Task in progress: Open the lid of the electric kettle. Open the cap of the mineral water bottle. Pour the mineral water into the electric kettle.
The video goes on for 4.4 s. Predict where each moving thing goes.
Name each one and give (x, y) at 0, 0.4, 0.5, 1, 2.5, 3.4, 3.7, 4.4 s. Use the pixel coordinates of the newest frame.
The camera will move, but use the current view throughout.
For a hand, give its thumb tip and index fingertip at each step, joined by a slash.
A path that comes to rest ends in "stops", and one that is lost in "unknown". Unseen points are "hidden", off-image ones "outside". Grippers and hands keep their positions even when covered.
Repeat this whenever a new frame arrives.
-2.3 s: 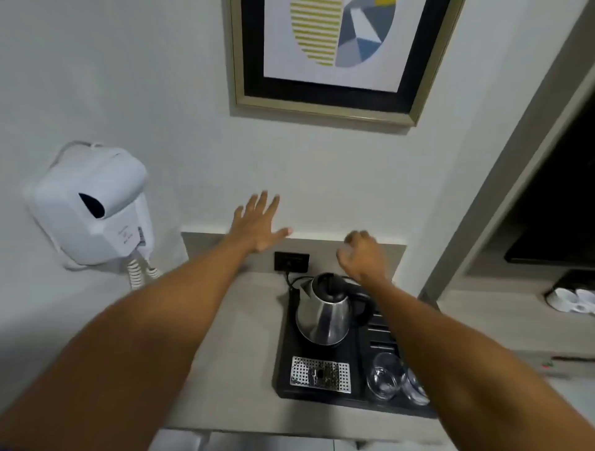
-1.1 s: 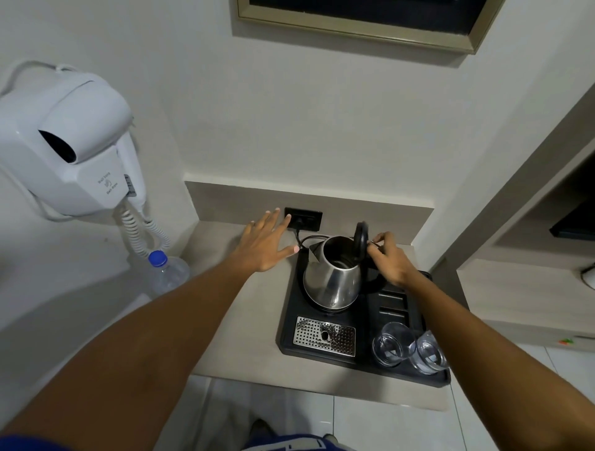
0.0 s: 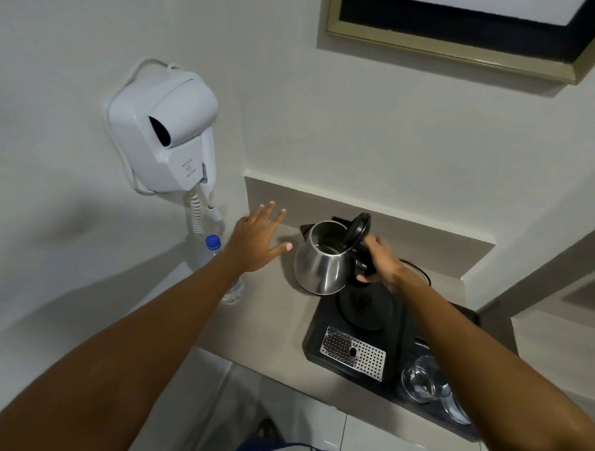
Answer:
stainless steel electric kettle: (325, 259) (292, 269) (290, 268) (288, 268) (282, 262) (286, 266) stops
clear plastic water bottle: (224, 274) (224, 274) (224, 274) (209, 260) (211, 258) (226, 270) (226, 268) (229, 266)
blue bottle cap: (213, 242) (212, 241) (212, 241) (212, 241) (254, 324) stops
left hand: (288, 243)/(280, 208) (245, 243)/(238, 214) (235, 247)/(229, 224) (220, 240)/(215, 231) (238, 278)/(223, 255) (246, 284)/(244, 260) stops
right hand: (356, 234)/(356, 245) (314, 245)/(322, 253) stops

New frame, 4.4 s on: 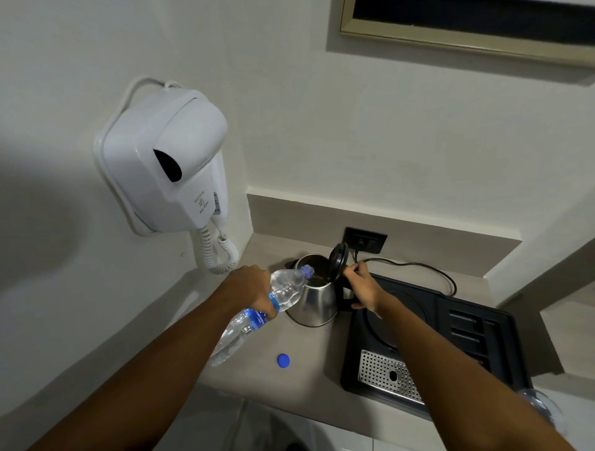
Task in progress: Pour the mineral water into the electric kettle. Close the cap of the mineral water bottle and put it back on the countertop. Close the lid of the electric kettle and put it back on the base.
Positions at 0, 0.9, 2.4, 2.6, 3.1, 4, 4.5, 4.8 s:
stainless steel electric kettle: (314, 294) (311, 291) (310, 290) (311, 291) (312, 290) (316, 293) (357, 283) (393, 289)
clear plastic water bottle: (260, 310) (247, 302) (247, 316) (244, 318) (245, 316) (238, 312) stops
blue bottle cap: (284, 360) (284, 360) (239, 286) (230, 290) stops
left hand: (273, 317)/(263, 293) (263, 316)/(245, 292) (239, 289)/(240, 279) (235, 295)/(231, 287) (239, 293)/(228, 284) (316, 285)/(298, 256) (358, 278)/(349, 248) (399, 286)/(390, 256)
right hand: (341, 266)/(345, 273) (340, 263)/(344, 273) (341, 263)/(344, 270) (340, 263)/(343, 271) (334, 262)/(344, 269) (327, 272)/(340, 279) (385, 265)/(399, 267) (425, 277)/(438, 280)

